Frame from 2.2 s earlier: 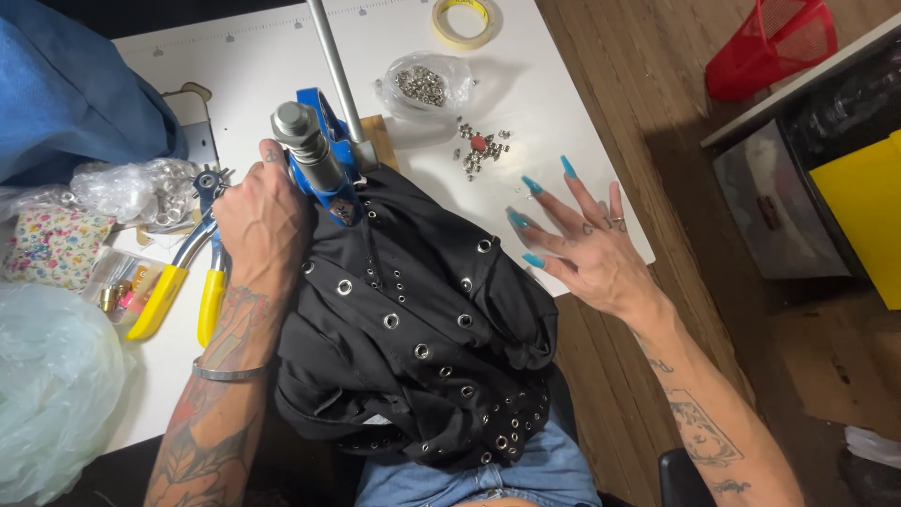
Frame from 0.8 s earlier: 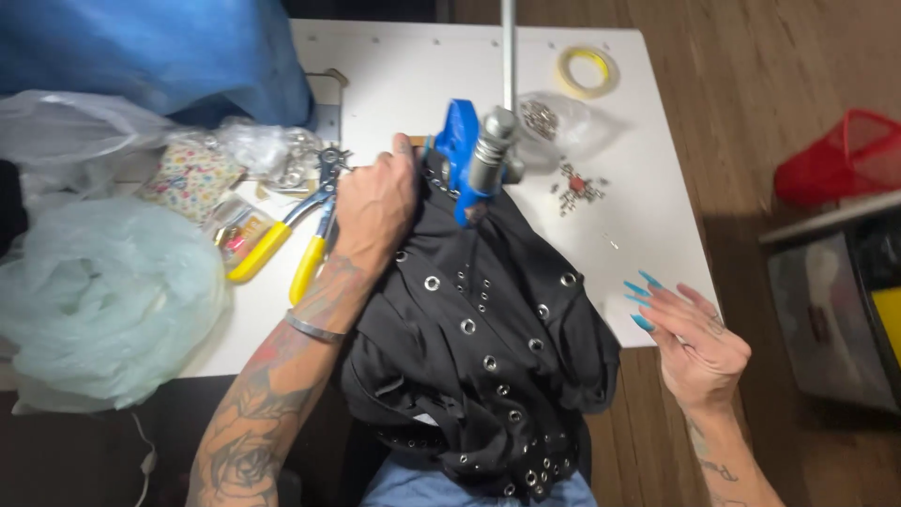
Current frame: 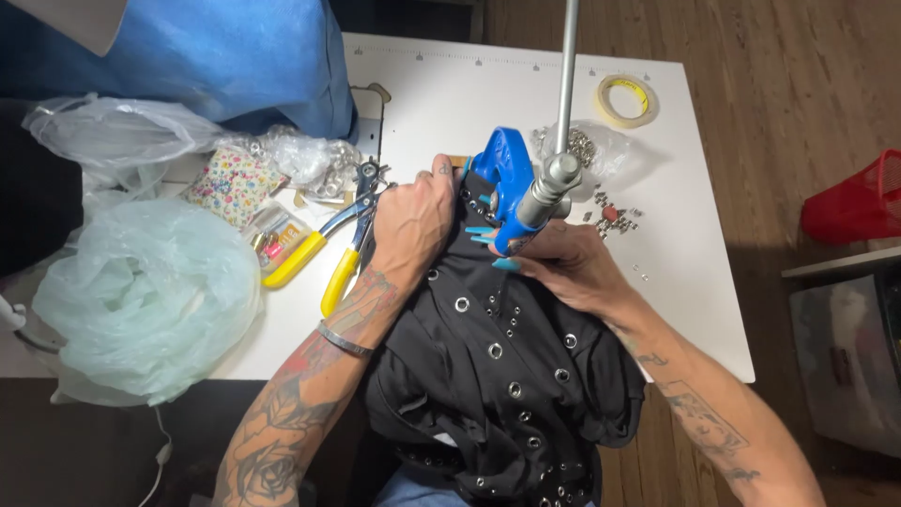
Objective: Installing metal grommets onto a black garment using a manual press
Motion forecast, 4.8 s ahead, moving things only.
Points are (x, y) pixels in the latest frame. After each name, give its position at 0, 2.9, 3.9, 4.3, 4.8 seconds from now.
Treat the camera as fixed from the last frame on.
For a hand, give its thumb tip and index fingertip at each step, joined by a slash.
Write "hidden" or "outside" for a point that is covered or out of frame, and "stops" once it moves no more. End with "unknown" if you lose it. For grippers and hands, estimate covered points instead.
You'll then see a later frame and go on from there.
black garment with grommets: (500, 345) (496, 359) (497, 343) (504, 378) outside
metal lever of the blue press: (567, 77) (611, 210) (569, 105) stops
left hand: (460, 176)/(440, 174) (447, 184)/(436, 184) (448, 186)/(438, 200) (417, 228)/(412, 237) outside
right hand: (506, 266)/(504, 257) (753, 241)/(759, 48) (580, 239)/(590, 231) (544, 290)/(544, 271) outside

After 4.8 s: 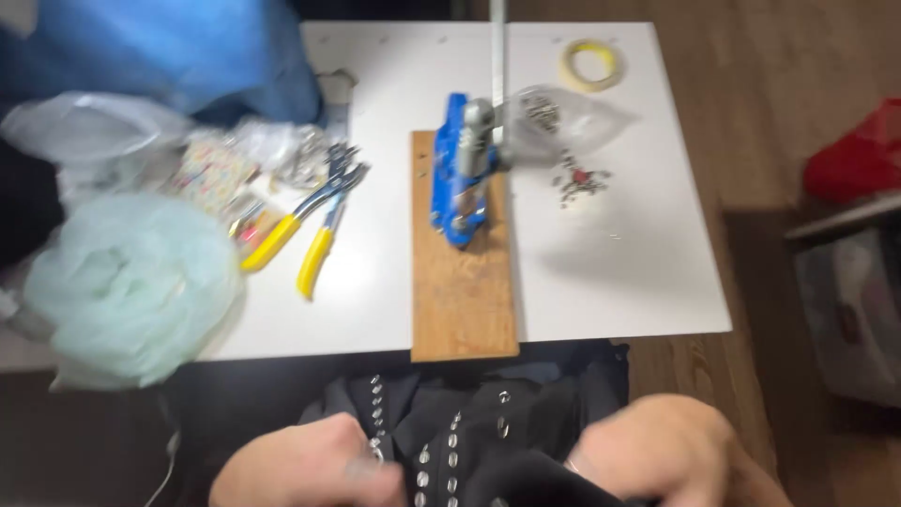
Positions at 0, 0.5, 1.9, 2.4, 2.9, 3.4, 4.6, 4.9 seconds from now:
black garment with grommets: (472, 444) (503, 412) (484, 411) (486, 415) (459, 458) (470, 335) (476, 316) (470, 288)
left hand: outside/(364, 505) (521, 480)/(472, 460) (507, 477)/(455, 462) (496, 470)/(466, 463) (360, 457)/(362, 426) (353, 245)/(357, 260) (365, 199)/(367, 214) (376, 163)/(371, 175)
right hand: outside (594, 221)/(627, 230) (455, 210)/(458, 201) (518, 279)/(520, 251) (582, 393)/(574, 393) (519, 218)/(519, 213) (517, 167)/(512, 166) (526, 136)/(516, 131)

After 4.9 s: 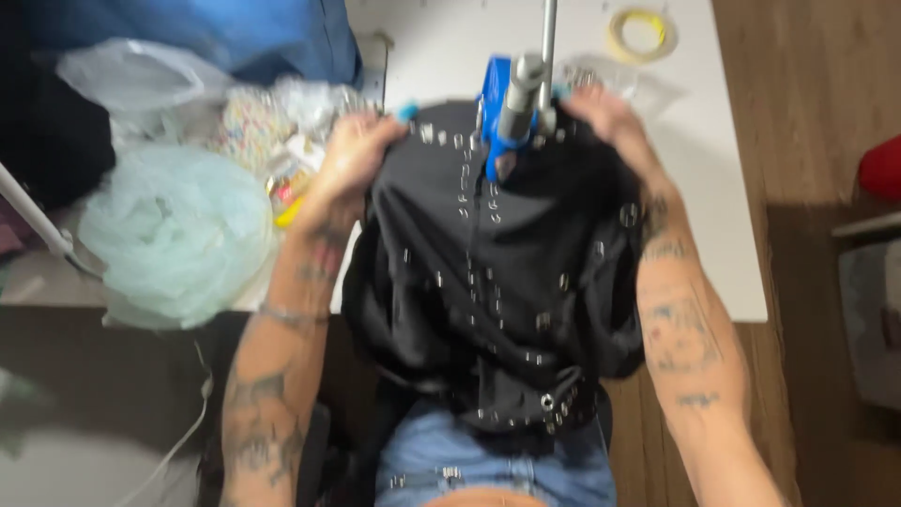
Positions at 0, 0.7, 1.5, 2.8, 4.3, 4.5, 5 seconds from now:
black garment with grommets: (500, 261) (505, 266) (490, 266) (490, 277) (505, 289) stops
left hand: (413, 125)/(408, 138) (421, 48)/(378, 85) (412, 73)/(391, 85) (435, 106)/(430, 104) (431, 104)/(419, 113) (429, 108)/(424, 111) (432, 106)/(428, 113)
right hand: (571, 104)/(560, 99) (570, 136)/(554, 132) (536, 155)/(550, 147) (539, 271)/(561, 208) (689, 296)/(675, 270) (674, 313)/(688, 303) (625, 233)/(630, 223)

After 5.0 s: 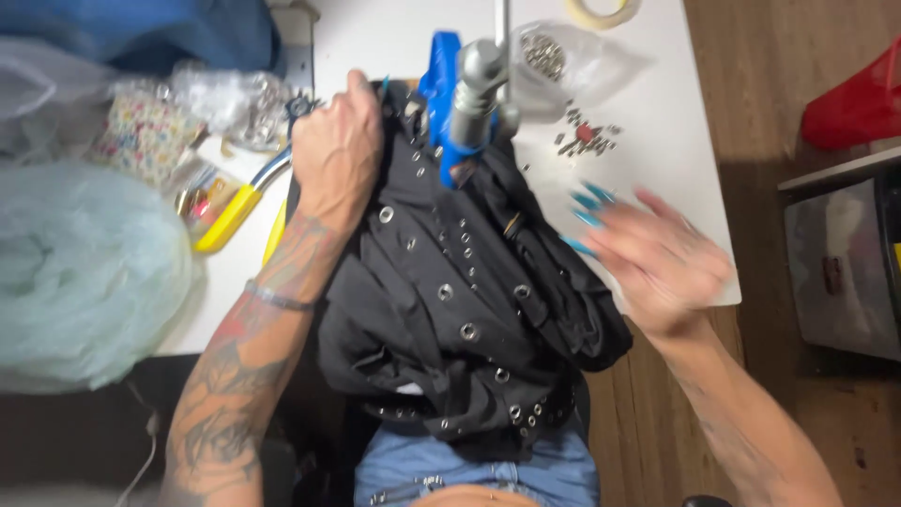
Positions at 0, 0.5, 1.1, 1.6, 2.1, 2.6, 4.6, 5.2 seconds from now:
black garment with grommets: (465, 296) (451, 292) (449, 290) (449, 287) (448, 288) (452, 288) (460, 298) (448, 280)
metal lever of the blue press: (503, 35) (503, 35) (503, 35) (503, 35) (503, 35) (503, 35) outside outside
left hand: (359, 94)/(357, 102) (353, 90)/(353, 96) (353, 89)/(352, 96) (364, 91)/(355, 97) (365, 92)/(355, 97) (365, 94)/(355, 98) (356, 93)/(353, 106) (347, 49)/(323, 73)
right hand: (591, 240)/(596, 228) (456, 186)/(446, 174) (446, 195)/(434, 175) (430, 200)/(432, 190) (428, 205)/(436, 196) (438, 203)/(446, 194) outside (498, 206)/(510, 150)

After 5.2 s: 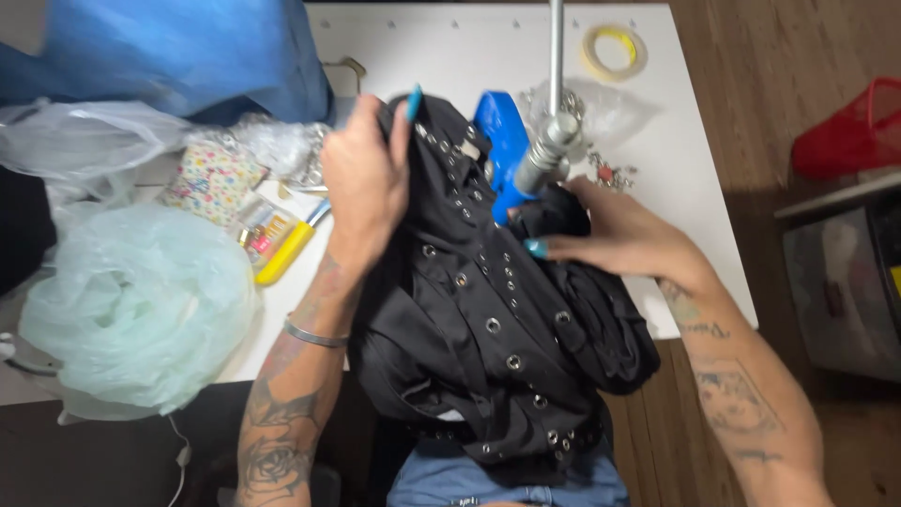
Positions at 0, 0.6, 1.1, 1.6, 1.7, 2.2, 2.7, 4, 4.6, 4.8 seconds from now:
black garment with grommets: (493, 310) (490, 309) (497, 308) (510, 324) (505, 318) (517, 352) (579, 438) (545, 432) (549, 438) (554, 446)
left hand: (406, 108)/(382, 128) (445, 198)/(423, 195) (443, 159)/(441, 168) (470, 187)/(459, 196) (472, 195)/(459, 206) (472, 240)/(455, 245) (553, 472)/(542, 454) (558, 480)/(533, 467) (559, 487)/(531, 472) (567, 495)/(532, 479)
right hand: (539, 242)/(543, 191) (553, 148)/(548, 147) (523, 216)/(525, 171) (554, 203)/(564, 176) (549, 205)/(554, 182) (569, 251)/(582, 224) (624, 428)/(603, 410) (529, 226)/(548, 223) (512, 232)/(509, 213) (538, 267)/(540, 240)

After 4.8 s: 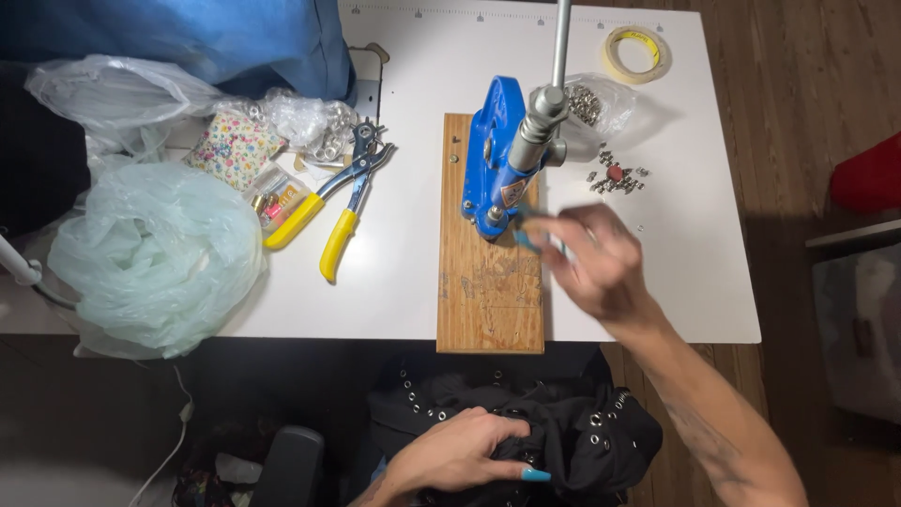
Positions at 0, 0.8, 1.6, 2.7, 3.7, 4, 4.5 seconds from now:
black garment with grommets: (535, 430) (514, 340) (507, 329) (500, 293) (494, 291) (493, 301) (500, 304)
left hand: (541, 477)/(510, 459) (474, 215)/(468, 236) (463, 195)/(455, 212) (454, 101)/(431, 117) (462, 128)/(440, 121) (473, 141)/(453, 130) (480, 135)/(458, 127)
right hand: (532, 245)/(538, 220) (538, 215)/(531, 220) (529, 188)/(524, 180) (549, 178)/(542, 168) (510, 216)/(536, 184) (508, 231)/(535, 199) (496, 244)/(518, 215)

